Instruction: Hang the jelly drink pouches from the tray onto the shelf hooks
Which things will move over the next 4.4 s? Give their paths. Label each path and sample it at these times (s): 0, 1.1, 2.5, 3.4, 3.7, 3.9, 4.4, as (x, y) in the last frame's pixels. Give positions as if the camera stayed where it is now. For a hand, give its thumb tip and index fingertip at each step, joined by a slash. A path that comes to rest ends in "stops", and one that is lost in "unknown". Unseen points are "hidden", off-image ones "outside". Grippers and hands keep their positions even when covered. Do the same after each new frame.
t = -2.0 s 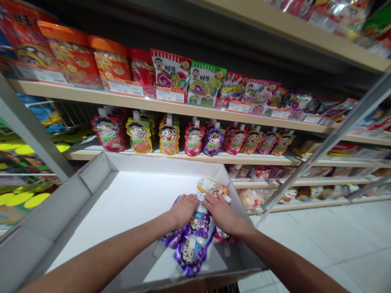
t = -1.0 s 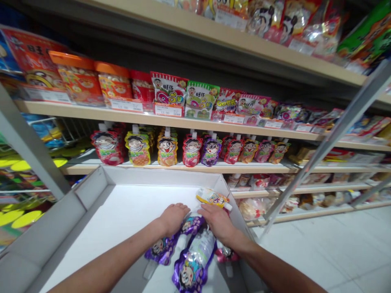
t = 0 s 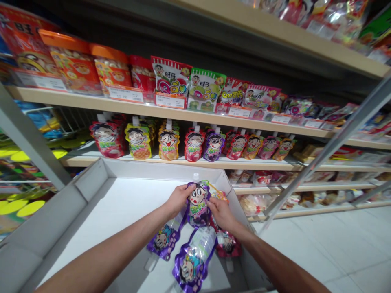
purple jelly drink pouch: (198, 203) (216, 147) (212, 146) stops
purple jelly drink pouch: (166, 235) (166, 235) (165, 234) (180, 202) (184, 201) (192, 188) (218, 151)
left hand: (198, 186)/(201, 189) (206, 154)/(208, 158) (164, 215)/(169, 207) (172, 207)/(173, 206) (177, 198)/(178, 202) (185, 186)/(187, 188) (208, 157)/(211, 156)
right hand: (208, 202)/(209, 211) (222, 155)/(221, 159) (188, 228)/(175, 217) (191, 201)/(187, 202) (193, 197)/(190, 202) (201, 186)/(197, 190) (224, 155)/(220, 156)

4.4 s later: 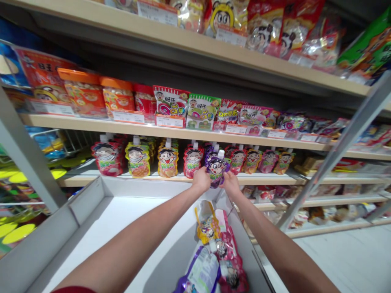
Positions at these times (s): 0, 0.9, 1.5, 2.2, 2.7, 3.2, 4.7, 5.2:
purple jelly drink pouch: (200, 273) (200, 273) outside (195, 257) (195, 222) (197, 217) (215, 166) (215, 161)
left hand: (208, 173)/(210, 172) (207, 177)/(205, 167) (194, 257)/(198, 253) (189, 241)/(187, 241) (190, 220)/(191, 217) (190, 210)/(190, 217) unknown
right hand: (223, 172)/(219, 173) (223, 166)/(222, 164) (213, 275)/(201, 264) (212, 274)/(199, 239) (201, 221)/(199, 223) (205, 217)/(202, 214) (222, 167)/(219, 168) (222, 162)/(219, 163)

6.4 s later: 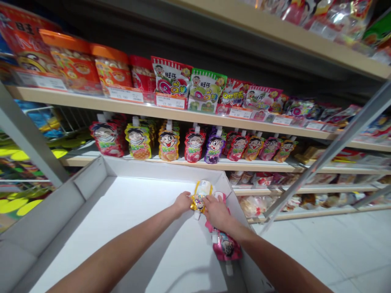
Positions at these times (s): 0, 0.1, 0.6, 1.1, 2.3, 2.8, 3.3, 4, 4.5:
yellow jelly drink pouch: (201, 198) (201, 198) (196, 199) (193, 194) (184, 187) (165, 151) (168, 145) stops
pink jelly drink pouch: (219, 205) (219, 205) (219, 205) (219, 205) (219, 205) (219, 205) (219, 205) (213, 214) (205, 217)
left hand: (194, 201)/(193, 194) (192, 201)/(192, 195) (191, 202)/(191, 202) unknown
right hand: (207, 210)/(202, 200) (205, 215)/(201, 200) (200, 220)/(196, 198) (203, 194)/(196, 194) (191, 182)/(188, 184) (171, 145)/(169, 146) (175, 144)/(176, 141) (212, 209)/(210, 200) (204, 210)/(201, 204)

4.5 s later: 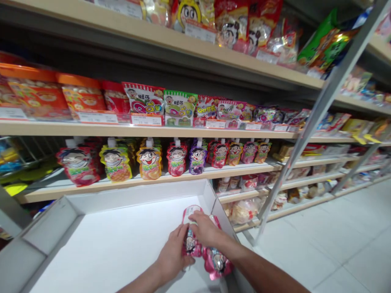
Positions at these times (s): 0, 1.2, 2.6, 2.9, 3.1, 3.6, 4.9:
pink jelly drink pouch: (192, 234) (165, 242) (177, 164) (177, 159) stops
pink jelly drink pouch: (216, 257) (216, 257) (216, 257) (216, 257) (216, 257) (209, 257) (182, 229)
left hand: (190, 258)/(189, 225) (152, 222)/(155, 217) unknown
right hand: (192, 225)/(188, 219) (178, 225)/(174, 233) (185, 163)/(182, 162) (185, 162)/(181, 161) (184, 168)/(182, 165) (211, 233)/(200, 229) (191, 210)/(190, 219)

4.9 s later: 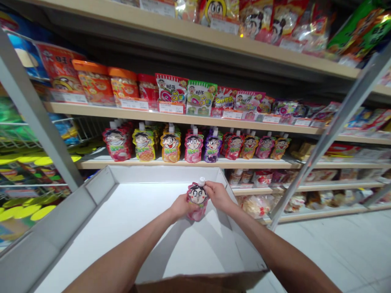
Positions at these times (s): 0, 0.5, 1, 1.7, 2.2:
pink jelly drink pouch: (197, 201) (196, 204) (193, 186) (193, 148) (189, 146)
right hand: (206, 187)/(204, 194) (203, 189)/(203, 192) (200, 181)/(197, 179) (199, 145)/(197, 146) (197, 152)/(201, 145)

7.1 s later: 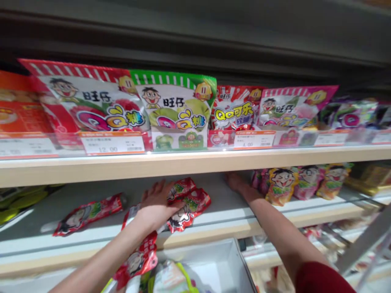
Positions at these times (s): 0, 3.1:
dark pink jelly drink pouch: (307, 182) (279, 174)
left hand: (180, 207)/(173, 188) (264, 171)/(268, 173)
right hand: (224, 176)/(221, 171) (278, 187)/(286, 180)

